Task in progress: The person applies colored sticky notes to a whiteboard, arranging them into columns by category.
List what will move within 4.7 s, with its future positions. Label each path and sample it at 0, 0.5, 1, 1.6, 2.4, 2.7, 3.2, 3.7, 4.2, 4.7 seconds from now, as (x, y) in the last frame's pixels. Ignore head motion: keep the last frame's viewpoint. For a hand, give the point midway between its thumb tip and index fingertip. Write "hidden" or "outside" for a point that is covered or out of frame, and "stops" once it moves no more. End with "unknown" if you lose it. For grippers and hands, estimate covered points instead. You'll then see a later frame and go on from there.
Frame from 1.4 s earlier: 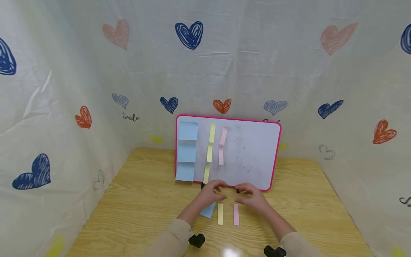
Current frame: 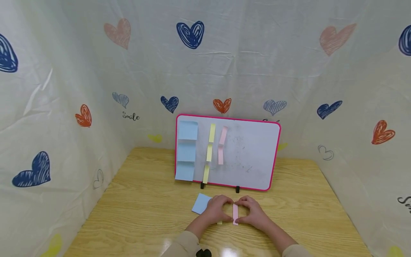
pink sticky note strip: (236, 214) (236, 214) (235, 214) (236, 212) (237, 208) (239, 206) (241, 204) stops
right hand: (233, 215) (232, 214) (232, 214) (234, 216) (236, 212) (236, 208) (238, 207) (240, 205) (242, 203) (243, 203)

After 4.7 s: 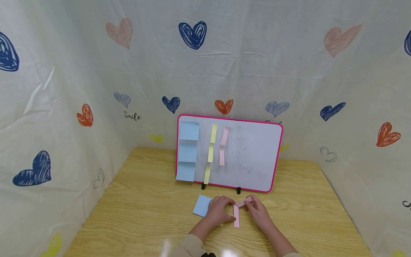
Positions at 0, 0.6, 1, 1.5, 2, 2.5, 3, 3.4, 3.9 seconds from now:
pink sticky note strip: (243, 203) (245, 202) (236, 196) (227, 183) (222, 177) stops
left hand: (235, 214) (234, 213) (228, 201) (222, 193) (217, 188) (212, 187) stops
right hand: (245, 203) (245, 204) (240, 198) (229, 189) (222, 183) (218, 180) (218, 181) (218, 181) (217, 184)

